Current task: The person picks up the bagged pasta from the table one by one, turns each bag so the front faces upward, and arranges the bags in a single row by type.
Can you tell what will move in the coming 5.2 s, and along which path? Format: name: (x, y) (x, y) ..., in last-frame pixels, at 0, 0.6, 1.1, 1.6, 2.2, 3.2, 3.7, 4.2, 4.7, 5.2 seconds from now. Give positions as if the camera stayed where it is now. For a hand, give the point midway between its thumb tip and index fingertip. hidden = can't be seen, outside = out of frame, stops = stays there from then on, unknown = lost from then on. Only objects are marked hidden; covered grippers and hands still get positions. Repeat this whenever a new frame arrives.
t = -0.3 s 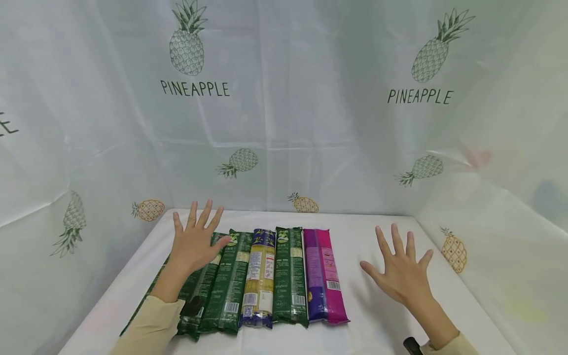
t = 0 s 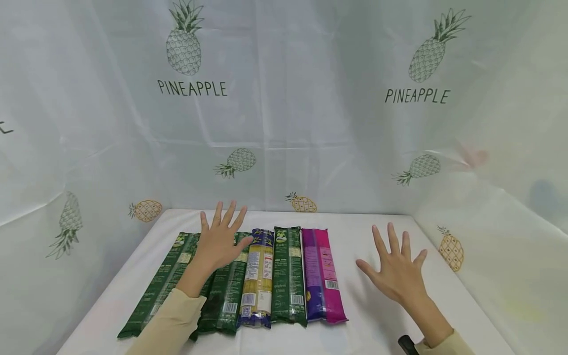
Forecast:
pink and purple spaghetti bag: (321, 275) (321, 275) (321, 275) (321, 275) (322, 274) (324, 271) (321, 266) (315, 257) (315, 257) (318, 252)
left hand: (249, 225) (297, 229) (309, 235) (311, 239) (316, 243) (320, 243) (313, 233) (305, 224) (305, 224) (313, 224)
right hand: (369, 246) (358, 252) (349, 265) (331, 279) (330, 283) (332, 281) (327, 276) (329, 262) stops

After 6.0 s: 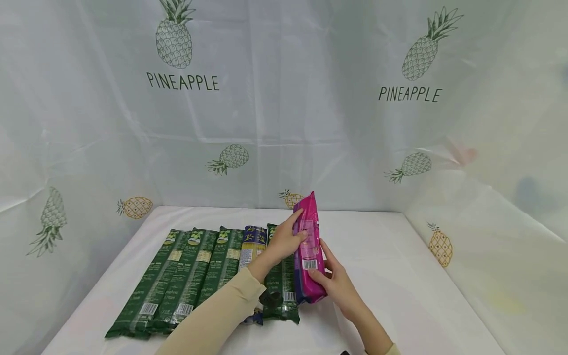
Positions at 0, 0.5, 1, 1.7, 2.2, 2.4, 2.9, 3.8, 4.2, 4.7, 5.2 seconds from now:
pink and purple spaghetti bag: (310, 248) (307, 247) (309, 246) (308, 246) (306, 247) (304, 247) (307, 249) (309, 248) (308, 250) (309, 253) (318, 258)
right hand: (317, 256) (323, 253) (319, 255) (314, 256) (313, 254) (320, 250) (319, 255) (318, 254) (315, 255) (323, 256) (332, 261)

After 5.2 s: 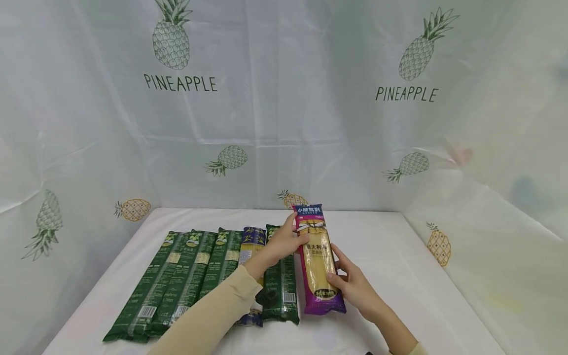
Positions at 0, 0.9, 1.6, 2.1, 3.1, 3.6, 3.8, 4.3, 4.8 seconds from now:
pink and purple spaghetti bag: (317, 258) (359, 263) (362, 271) (363, 270) (366, 270) stops
left hand: (305, 225) (346, 238) (349, 251) (351, 251) (353, 254) (350, 255) (341, 253) (277, 221) (250, 226)
right hand: (331, 261) (374, 269) (378, 278) (379, 280) (383, 279) (384, 276) (377, 273) (334, 272) (287, 276)

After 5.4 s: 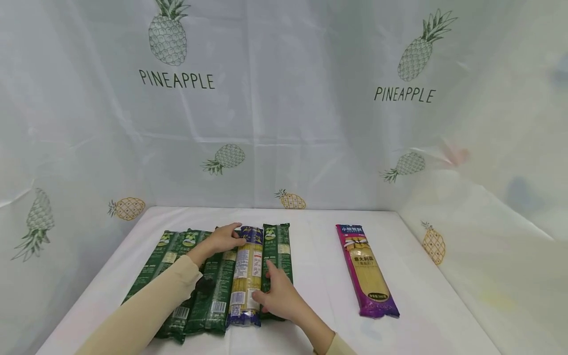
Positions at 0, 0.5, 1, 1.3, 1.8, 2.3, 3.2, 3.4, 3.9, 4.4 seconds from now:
blue and yellow spaghetti bag: (248, 274) (247, 274) (248, 272) (249, 272) (248, 259) (265, 254) (275, 252) (275, 251) (275, 255) (277, 250)
left hand: (243, 235) (244, 238) (249, 237) (248, 237) (246, 220) (259, 211) (275, 214) (273, 216) (273, 217) (270, 212)
right hand: (257, 280) (243, 292) (247, 290) (246, 290) (251, 276) (276, 262) (281, 260) (280, 261) (279, 263) (291, 257)

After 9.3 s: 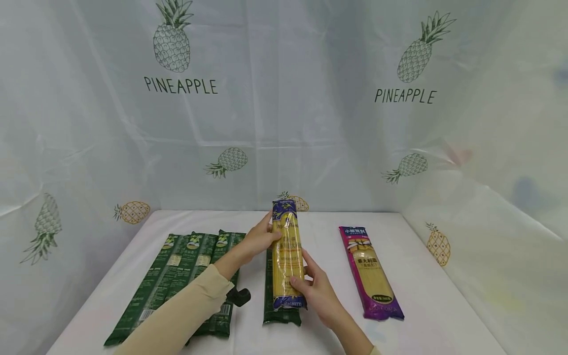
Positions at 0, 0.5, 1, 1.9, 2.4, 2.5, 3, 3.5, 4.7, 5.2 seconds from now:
blue and yellow spaghetti bag: (288, 254) (294, 252) (309, 259) (340, 273) stops
left hand: (278, 221) (285, 221) (298, 230) (328, 247) (329, 246) (330, 246) (329, 247) (328, 248) (272, 235) (269, 239)
right hand: (296, 265) (302, 262) (319, 270) (350, 283) (351, 282) (352, 283) (353, 284) (354, 285) (301, 281) (288, 286)

